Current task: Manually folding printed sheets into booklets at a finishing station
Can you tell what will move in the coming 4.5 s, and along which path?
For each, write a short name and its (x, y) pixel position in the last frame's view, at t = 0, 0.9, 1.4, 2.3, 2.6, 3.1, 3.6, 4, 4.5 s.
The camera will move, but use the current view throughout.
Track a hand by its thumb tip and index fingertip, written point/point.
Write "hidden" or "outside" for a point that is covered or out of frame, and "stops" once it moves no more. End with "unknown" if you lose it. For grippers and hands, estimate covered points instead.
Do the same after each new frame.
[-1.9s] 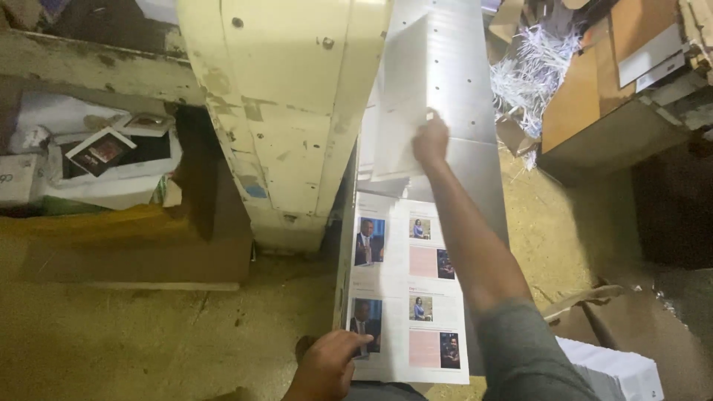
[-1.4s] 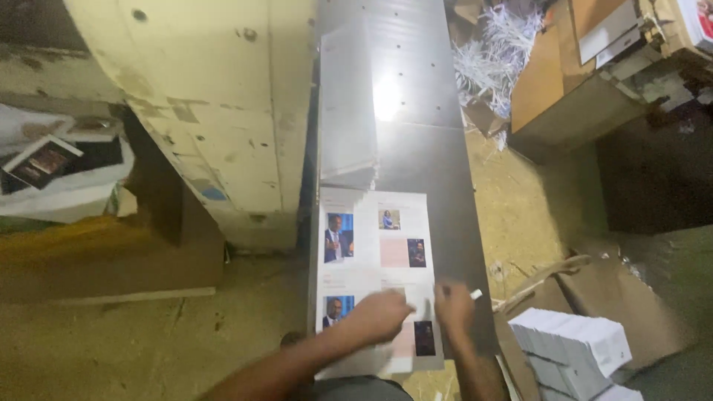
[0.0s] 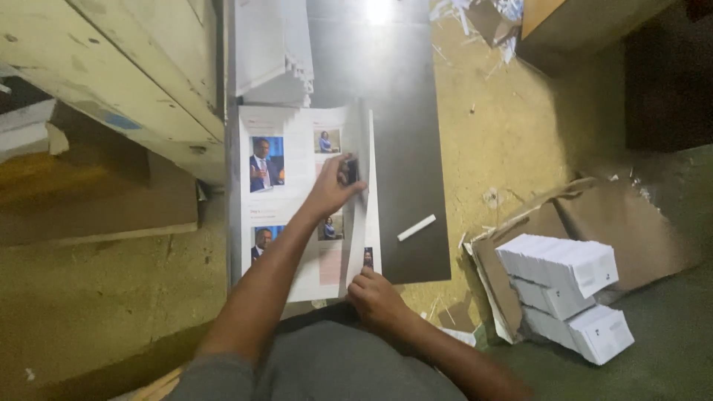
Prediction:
white folding stick: (417, 227) (417, 227) (417, 227) (417, 227) (417, 227) (417, 227) (357, 228) (304, 228) (310, 109)
set of printed sheets: (306, 200) (305, 205) (302, 204) (270, 214) (255, 207) (242, 203) (245, 191) (239, 172) (222, 175)
left hand: (369, 182)/(353, 155) (364, 186)/(354, 151) (361, 186)/(352, 153) (280, 206)/(280, 181) (268, 213)/(272, 184) (275, 265)/(269, 197) (263, 250)/(270, 196) (271, 222)/(273, 195) (267, 228)/(270, 191)
right hand: (347, 296)/(354, 301) (347, 297)/(353, 299) (346, 299)/(353, 299) (306, 211)/(300, 185) (283, 212)/(276, 188) (352, 213)/(341, 185) (339, 265)/(334, 261) (305, 233)/(298, 226) (315, 108)/(312, 108)

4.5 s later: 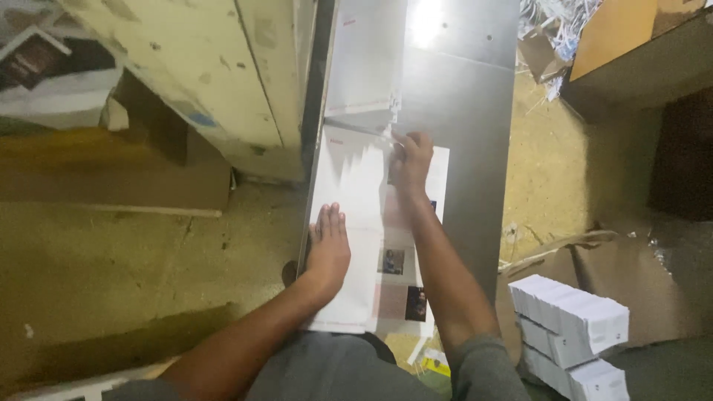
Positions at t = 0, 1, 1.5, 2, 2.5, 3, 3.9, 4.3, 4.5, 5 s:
white folding stick: (392, 140) (478, 284) stops
set of printed sheets: (348, 228) (348, 263) (401, 208) (382, 30) (376, 66) stops
set of printed sheets: (403, 262) (403, 262) (403, 262) (403, 262) (370, 235) (376, 247) (388, 245) stops
left hand: (330, 254)/(340, 218) (401, 335)/(413, 332) unknown
right hand: (399, 140)/(395, 140) (388, 275)/(401, 258) (415, 252)/(425, 254) (393, 63)/(400, 54) (427, 315)/(429, 313) (435, 334)/(433, 338) (405, 338)/(414, 341) (408, 339)/(417, 342) (406, 339)/(414, 340) (408, 340)/(417, 345)

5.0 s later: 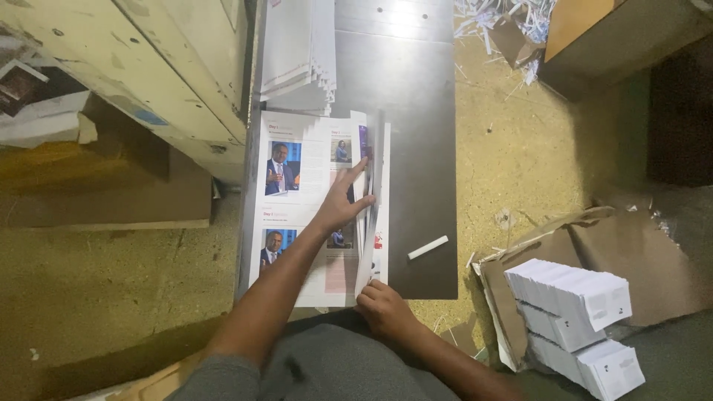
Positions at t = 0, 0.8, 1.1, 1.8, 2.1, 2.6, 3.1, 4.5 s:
white folding stick: (428, 247) (428, 247) (428, 247) (428, 247) (414, 236) (303, 266) (324, 105) (434, 240)
set of printed sheets: (315, 208) (297, 222) (269, 219) (254, 204) (259, 194) (267, 181) (273, 192) (277, 207)
left hand: (376, 195)/(366, 157) (331, 201)/(340, 172) (288, 212)/(289, 185) (279, 268)/(283, 199) (274, 267)/(282, 197) (281, 226)/(287, 196) (280, 227)/(287, 197) (287, 280)/(286, 227)
right hand: (354, 305)/(364, 309) (356, 228)/(348, 204) (312, 214)/(306, 191) (377, 229)/(363, 203) (417, 240)/(412, 236) (305, 268)/(301, 255) (329, 107)/(326, 108) (321, 241)/(328, 230)

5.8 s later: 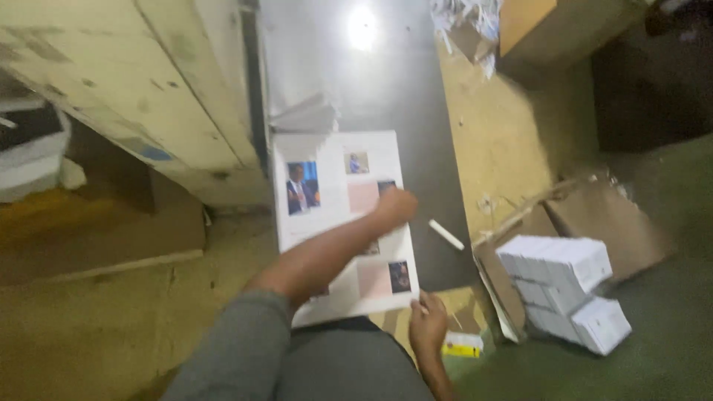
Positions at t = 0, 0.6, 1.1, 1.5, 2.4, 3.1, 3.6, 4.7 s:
white folding stick: (446, 234) (446, 234) (446, 234) (446, 234) (446, 234) (446, 234) (446, 234) (347, 229)
set of printed sheets: (343, 223) (348, 221) (349, 219) (348, 223) (347, 229) (321, 228) (318, 227) (318, 221)
left hand: (405, 209)/(405, 216) (406, 212)/(392, 173) (407, 196)/(378, 174) (384, 200)/(384, 168) (385, 207)/(390, 192) (316, 226)/(312, 200) (309, 272)/(314, 214) (307, 245)/(312, 213)
right hand: (416, 300)/(419, 291) (393, 300)/(398, 304) (398, 305)/(400, 307) (396, 308)/(400, 309) (404, 306)/(421, 308) (329, 228)/(324, 203) (418, 228)/(410, 199) (342, 236)/(348, 243)

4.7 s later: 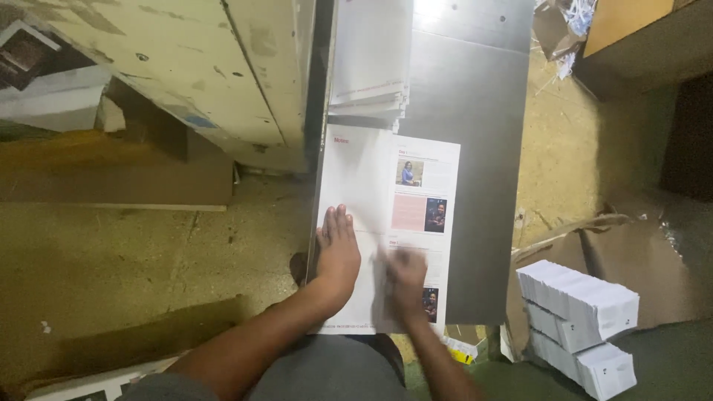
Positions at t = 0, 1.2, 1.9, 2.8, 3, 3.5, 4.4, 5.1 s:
white folding stick: (384, 252) (472, 268) hidden (488, 277) stops
set of printed sheets: (353, 231) (357, 250) (436, 109) (373, 52) stops
set of printed sheets: (423, 228) (423, 228) (423, 228) (386, 229) (382, 232) (382, 239) stops
left hand: (336, 251)/(348, 219) (388, 268)/(349, 224) (332, 293)/(338, 264) (441, 258)/(450, 254) (447, 239)/(437, 243) (447, 242)/(452, 237) (452, 234)/(440, 199) (460, 242)/(446, 198)
right hand: (377, 255)/(382, 264) (459, 265)/(464, 254) (456, 183)/(477, 163) (441, 298)/(445, 293) (439, 305)/(444, 298) (447, 331)/(442, 339) (413, 338)/(421, 340) (416, 339)/(423, 344)

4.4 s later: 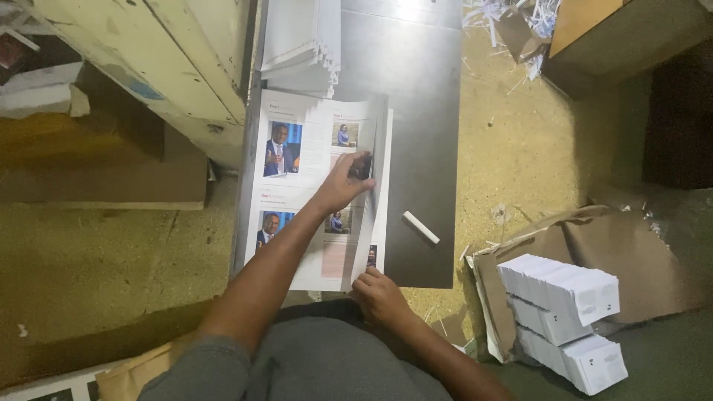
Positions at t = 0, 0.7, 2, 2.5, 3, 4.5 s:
set of printed sheets: (315, 192) (312, 193) (288, 195) (282, 192) (284, 188) (285, 194)
left hand: (374, 180)/(368, 153) (376, 182)/(369, 148) (284, 202)/(284, 169) (279, 250)/(285, 182) (270, 240)/(286, 178) (282, 246)/(283, 190)
right hand: (349, 293)/(358, 295) (349, 292)/(358, 298) (302, 199)/(297, 174) (373, 206)/(369, 180) (320, 277)/(311, 262) (418, 244)/(419, 223)

